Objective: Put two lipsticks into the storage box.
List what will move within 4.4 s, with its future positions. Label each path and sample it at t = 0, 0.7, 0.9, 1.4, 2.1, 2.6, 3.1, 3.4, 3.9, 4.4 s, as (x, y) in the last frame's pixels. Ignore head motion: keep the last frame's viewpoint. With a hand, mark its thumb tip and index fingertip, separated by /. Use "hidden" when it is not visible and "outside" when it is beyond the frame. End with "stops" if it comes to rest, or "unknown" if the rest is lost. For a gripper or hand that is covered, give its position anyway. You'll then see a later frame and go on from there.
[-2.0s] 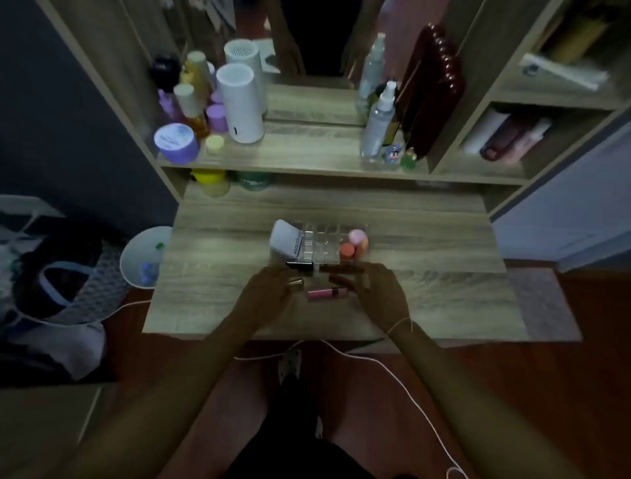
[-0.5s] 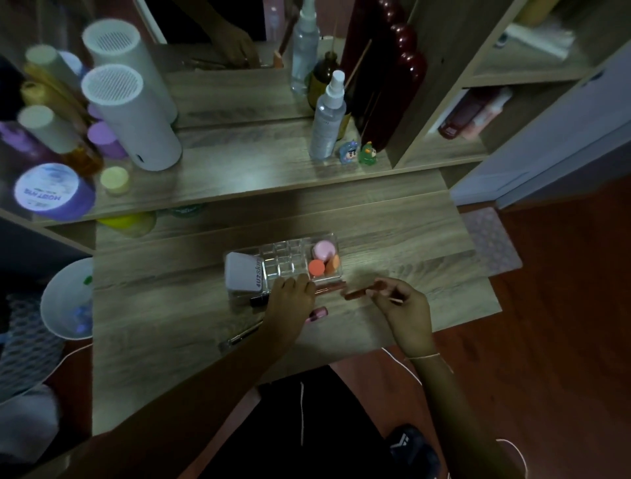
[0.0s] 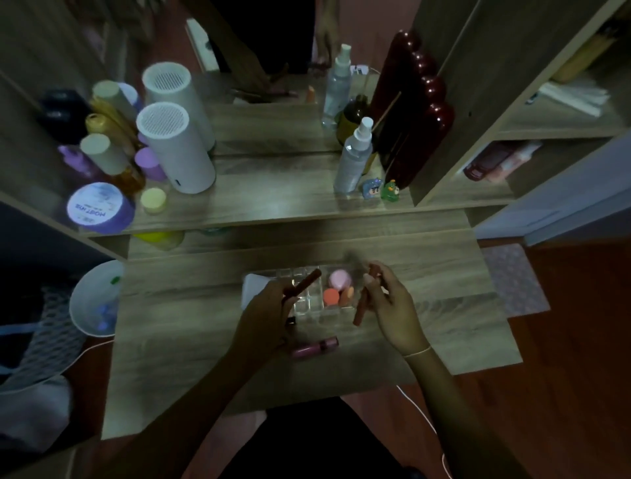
slim reddish-brown lipstick: (304, 283) (275, 265) (279, 265) (284, 269) stops
slim reddish-brown lipstick: (364, 300) (300, 263) (304, 269) (306, 269) (303, 270) stops
left hand: (295, 298)/(294, 291) (277, 271)/(275, 256) (281, 270)/(279, 260) (280, 278)/(279, 264) (287, 281)/(282, 264) (283, 277)/(280, 267) (282, 279)/(278, 269) (282, 279)/(277, 269) (268, 303)/(258, 286) (261, 360)/(257, 345)
right hand: (366, 278)/(362, 264) (304, 268)/(305, 266) (300, 270)/(301, 269) (298, 272)/(302, 267) (299, 278)/(297, 268) (300, 281)/(298, 269) (303, 281)/(300, 268) (303, 280)/(300, 266) (322, 292)/(321, 282) (325, 359)/(324, 332)

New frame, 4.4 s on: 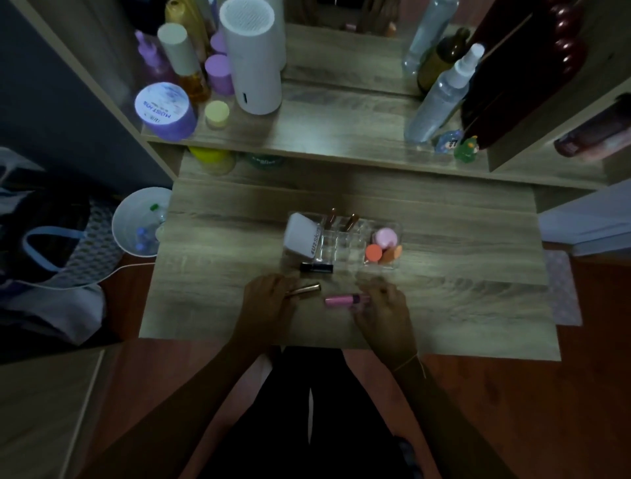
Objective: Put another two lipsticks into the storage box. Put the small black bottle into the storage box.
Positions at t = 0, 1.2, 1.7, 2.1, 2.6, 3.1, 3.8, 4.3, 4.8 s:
gold metallic lipstick: (302, 290) (317, 269) (319, 235) (316, 238) (320, 231) (331, 227) stops
pink lipstick: (346, 300) (383, 275) (379, 224) (371, 226) (366, 226) stops
small black bottle: (317, 268) (317, 268) (317, 268) (317, 268) (317, 268) (317, 268) (317, 268) (319, 287) (340, 268)
left hand: (294, 298)/(291, 284) (325, 264)/(324, 270) (313, 243)/(315, 229) (313, 250)/(314, 238) (326, 235)/(323, 226) (334, 235)/(333, 224) (313, 239)/(315, 224) (272, 267)/(273, 256) (307, 297)/(307, 265)
right hand: (357, 312)/(360, 286) (385, 278)/(387, 275) (379, 229)/(382, 221) (365, 230)/(367, 223) (361, 233)/(360, 223) (373, 230)/(381, 208) (335, 278)/(329, 270) (321, 286)/(319, 271) (335, 274)/(335, 269)

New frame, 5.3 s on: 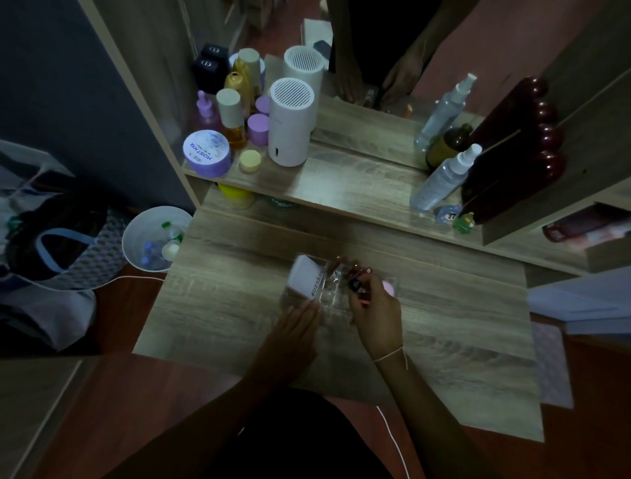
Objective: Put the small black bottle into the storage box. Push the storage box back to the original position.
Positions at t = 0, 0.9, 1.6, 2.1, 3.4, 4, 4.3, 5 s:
left hand: (313, 356)/(316, 317) (315, 361)/(316, 317) (317, 363)/(317, 317) (322, 326)/(322, 292) (339, 293)/(330, 258) (342, 297)/(333, 261) (339, 297)/(329, 260) (300, 333)/(281, 299)
right hand: (350, 293)/(355, 281) (349, 293)/(349, 285) (353, 301)/(351, 294) (369, 272)/(371, 257) (356, 287)/(359, 264) (368, 293)/(374, 268) (368, 294)/(374, 268) (358, 347)/(383, 330)

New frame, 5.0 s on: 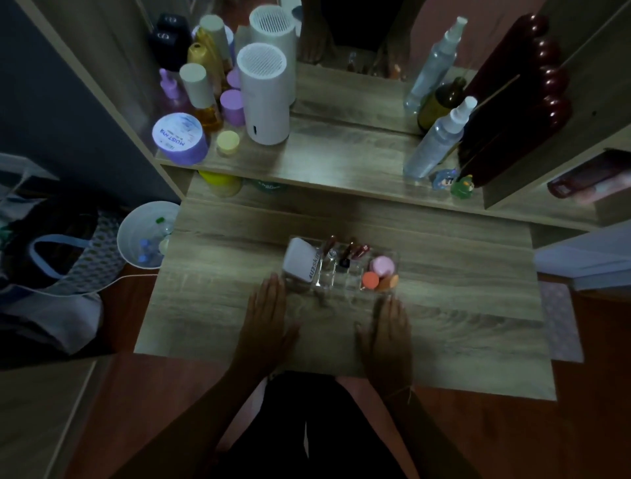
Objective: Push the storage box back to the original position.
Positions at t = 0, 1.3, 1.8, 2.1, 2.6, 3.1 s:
clear storage box: (340, 269) (385, 269) (445, 270) (469, 265) (479, 258) (480, 258)
slim reddish-brown lipstick: (329, 245) (373, 247) (426, 247) (449, 242) (459, 234) (459, 234)
slim reddish-brown lipstick: (348, 249) (399, 251) (462, 253) (491, 248) (501, 241) (500, 242)
gold metallic lipstick: (332, 256) (376, 257) (432, 256) (455, 251) (464, 244) (465, 243)
pink lipstick: (361, 252) (406, 253) (463, 252) (488, 247) (497, 239) (497, 240)
small black bottle: (343, 265) (389, 265) (446, 266) (470, 260) (478, 254) (478, 253)
left hand: (300, 317)/(279, 285) (338, 320)/(323, 284) (390, 320)/(376, 284) (415, 311)/(400, 276) (424, 302)/(411, 267) (424, 300)/(412, 267)
right hand: (362, 326)/(386, 306) (399, 317)/(424, 299) (448, 317)/(473, 297) (470, 311)/(494, 289) (478, 305)/(501, 282) (477, 306)/(500, 282)

